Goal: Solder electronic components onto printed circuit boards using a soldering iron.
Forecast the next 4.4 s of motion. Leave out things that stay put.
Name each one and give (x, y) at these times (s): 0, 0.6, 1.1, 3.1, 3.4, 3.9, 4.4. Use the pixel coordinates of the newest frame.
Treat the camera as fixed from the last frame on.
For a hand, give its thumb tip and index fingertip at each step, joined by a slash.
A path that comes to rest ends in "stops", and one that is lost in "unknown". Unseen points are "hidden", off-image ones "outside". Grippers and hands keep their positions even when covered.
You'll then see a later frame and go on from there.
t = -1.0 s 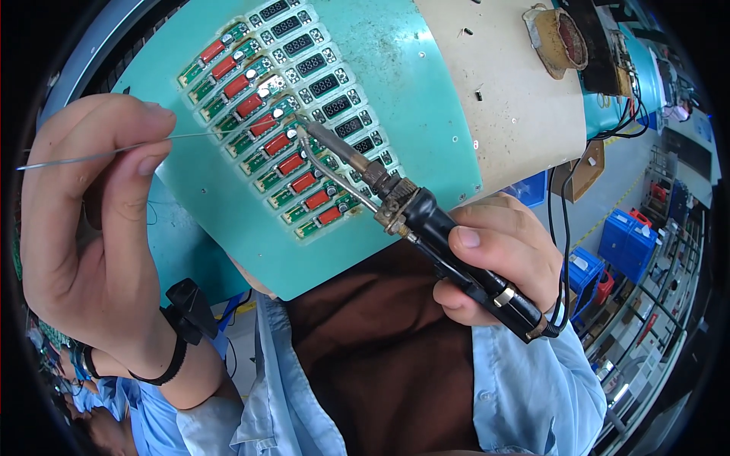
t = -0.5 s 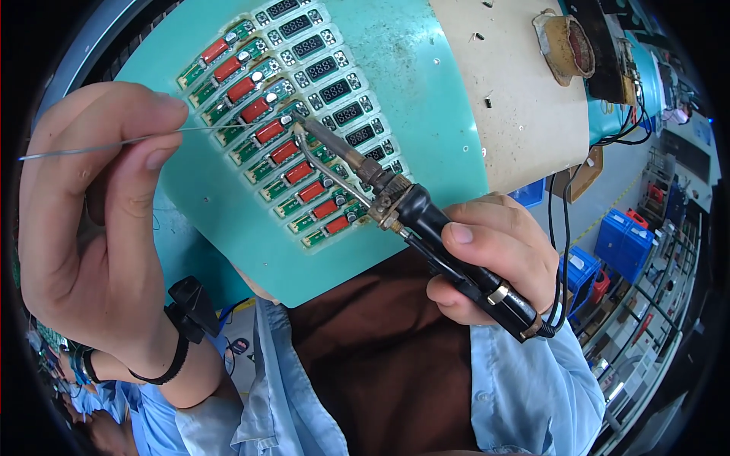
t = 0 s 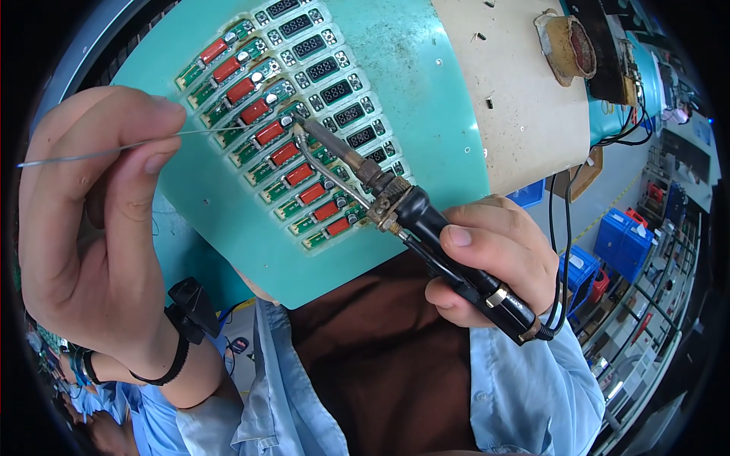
black-handled soldering iron: (415, 211) (571, 165) (581, 169) hidden (439, 237) (429, 248) (424, 244)
thin silver solder wire: (152, 140) (139, 202) (148, 179) (166, 172) (168, 178) (185, 184) (197, 184)
left hand: (134, 145)/(136, 118) (138, 187)/(133, 158) (144, 178)/(148, 150) (168, 170)/(170, 142) (168, 176)/(171, 150) (191, 181)/(194, 160) (206, 178)/(211, 157)
right hand: (415, 289)/(436, 232) (565, 209)/(587, 168) (572, 227)/(598, 179) unknown

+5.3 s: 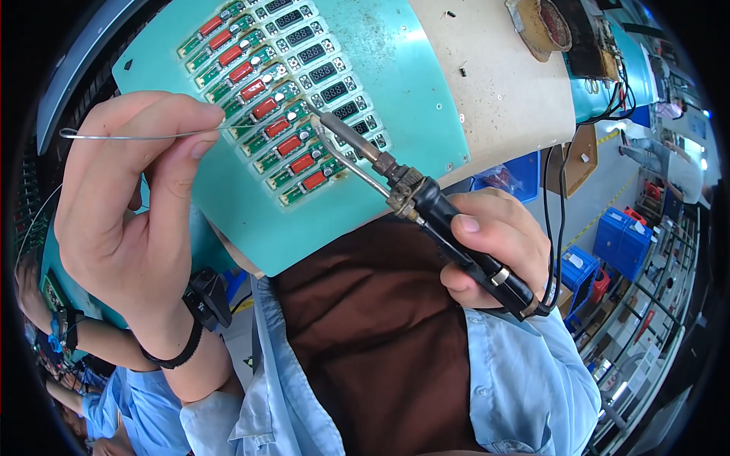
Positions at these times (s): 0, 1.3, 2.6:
black-handled soldering iron: (429, 203) (412, 212) (426, 221)
thin silver solder wire: (182, 135) (207, 130) (208, 141)
left hand: (187, 135)/(196, 111) (219, 129)/(231, 111) (220, 142)/(229, 124)
right hand: (426, 273)/(444, 220) (418, 286)/(436, 222) (432, 282)/(448, 233)

